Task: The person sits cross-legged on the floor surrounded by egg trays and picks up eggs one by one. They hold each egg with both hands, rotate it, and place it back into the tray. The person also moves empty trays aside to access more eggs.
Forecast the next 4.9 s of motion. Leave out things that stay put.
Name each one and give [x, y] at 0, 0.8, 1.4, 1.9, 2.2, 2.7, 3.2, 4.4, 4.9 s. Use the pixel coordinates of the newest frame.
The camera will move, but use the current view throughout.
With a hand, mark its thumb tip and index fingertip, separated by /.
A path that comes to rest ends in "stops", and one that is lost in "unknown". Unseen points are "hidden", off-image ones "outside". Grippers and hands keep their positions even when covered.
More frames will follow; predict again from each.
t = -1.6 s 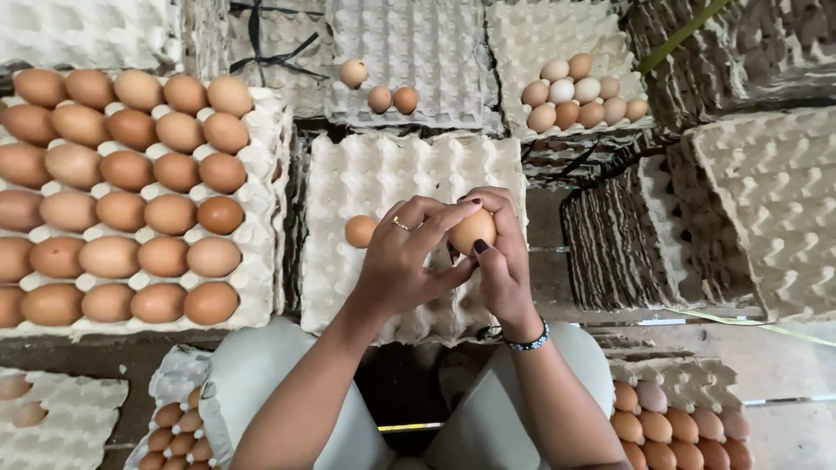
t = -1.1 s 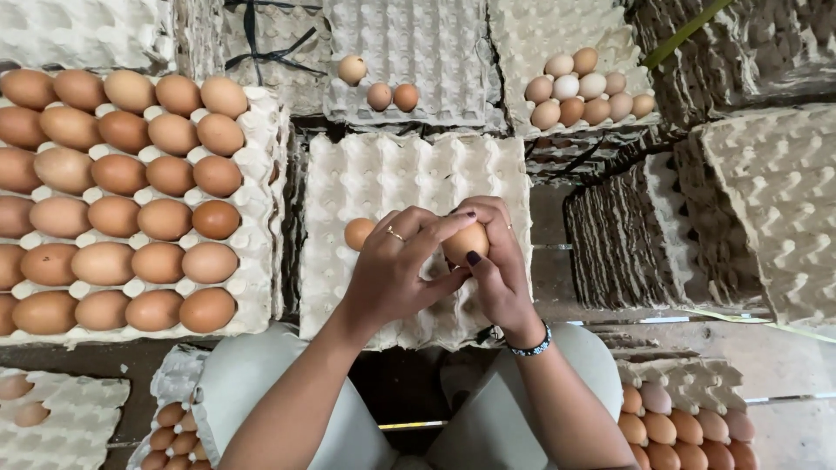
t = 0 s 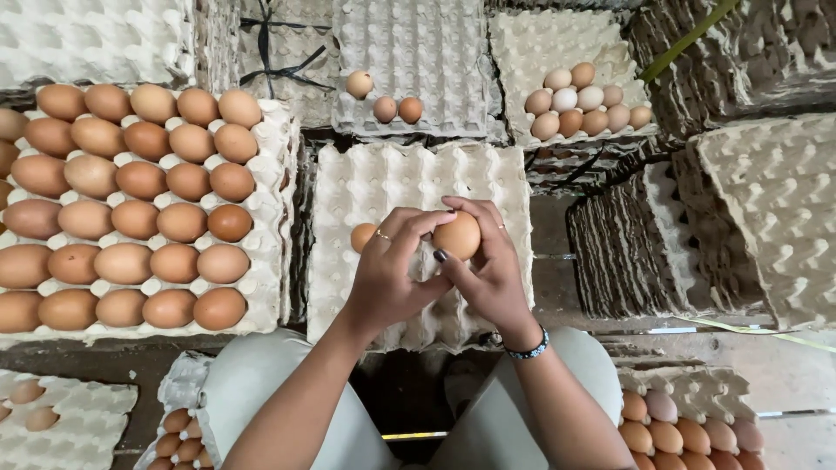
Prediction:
light brown egg: [457, 235] [461, 236] [446, 233] [449, 238] [460, 244] [459, 246] [461, 251] [448, 228] [432, 237]
left hand: [450, 253]/[452, 214] [468, 255]/[463, 207] [463, 255]/[451, 207] [464, 262]/[452, 208] [471, 260]/[470, 224] [477, 270]/[469, 218] [479, 273]/[473, 220] [429, 229]/[442, 208] [412, 213]/[440, 206]
right hand: [437, 250]/[447, 197] [471, 228]/[452, 213] [464, 233]/[441, 212] [484, 222]/[445, 219] [446, 245]/[447, 225] [477, 222]/[448, 228] [486, 219]/[457, 238] [440, 253]/[477, 207] [427, 260]/[457, 213]

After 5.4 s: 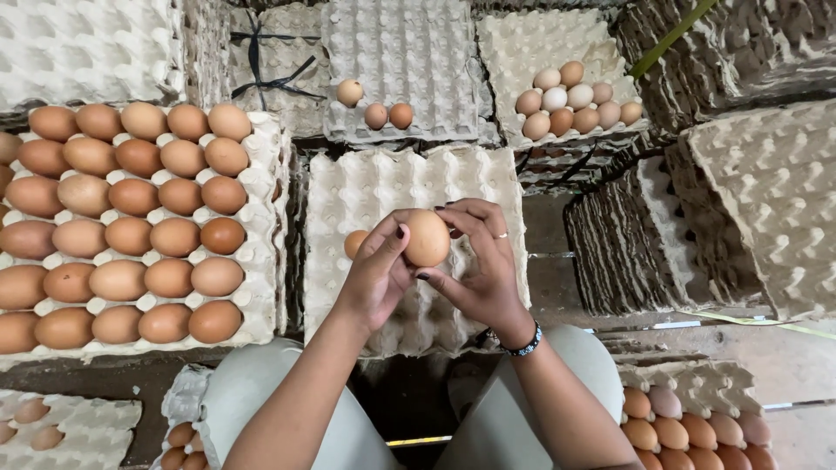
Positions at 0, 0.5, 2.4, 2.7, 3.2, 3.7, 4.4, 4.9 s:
light brown egg: [425, 238] [432, 240] [707, 401] [693, 396] [695, 387] [690, 372] stops
brown egg: [357, 244] [357, 244] [326, 190] [325, 194] [355, 207] [432, 215] [438, 232] [442, 225]
left hand: [404, 223]/[425, 215] [414, 229]/[429, 220] [319, 189]/[311, 165] [317, 193]/[310, 167] [342, 220]/[335, 191] [422, 239]/[412, 185] [443, 253]/[438, 216] [449, 233]/[441, 223]
right hand: [414, 267]/[439, 209] [431, 260]/[436, 209] [704, 417]/[737, 404] [703, 414]/[716, 392] [705, 409]/[716, 388] [608, 263]/[627, 232] [449, 251]/[452, 197] [456, 245]/[451, 193]

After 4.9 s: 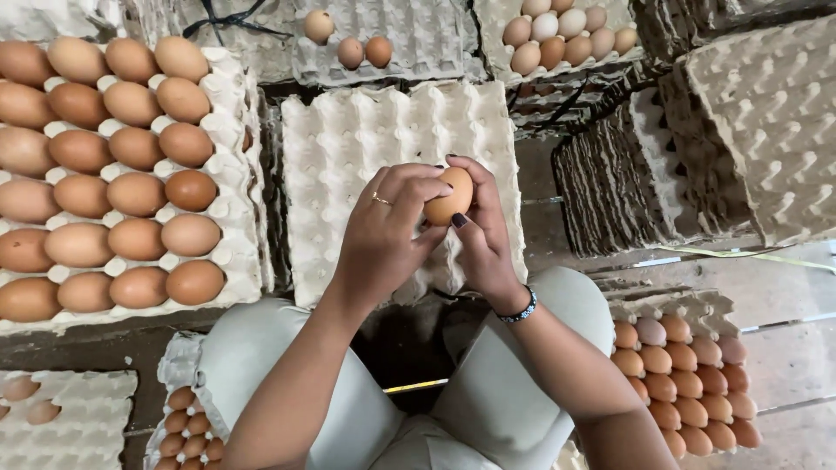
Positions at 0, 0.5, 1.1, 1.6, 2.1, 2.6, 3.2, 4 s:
brown egg: [448, 196] [449, 199] [460, 208] [458, 209] [456, 201] [457, 208] [445, 202] [447, 207]
left hand: [453, 203]/[446, 192] [463, 213]/[448, 190] [467, 227]/[464, 192] [465, 231]/[460, 178] [451, 214]/[446, 179] [462, 226]/[457, 191] [444, 225]/[448, 194] [451, 230]/[446, 189]
right hand: [459, 215]/[453, 157] [440, 228]/[452, 159] [455, 206]/[449, 185] [466, 192]/[444, 186] [441, 205]/[444, 180] [483, 179]/[447, 182] [450, 225]/[435, 165] [534, 184]/[485, 186]

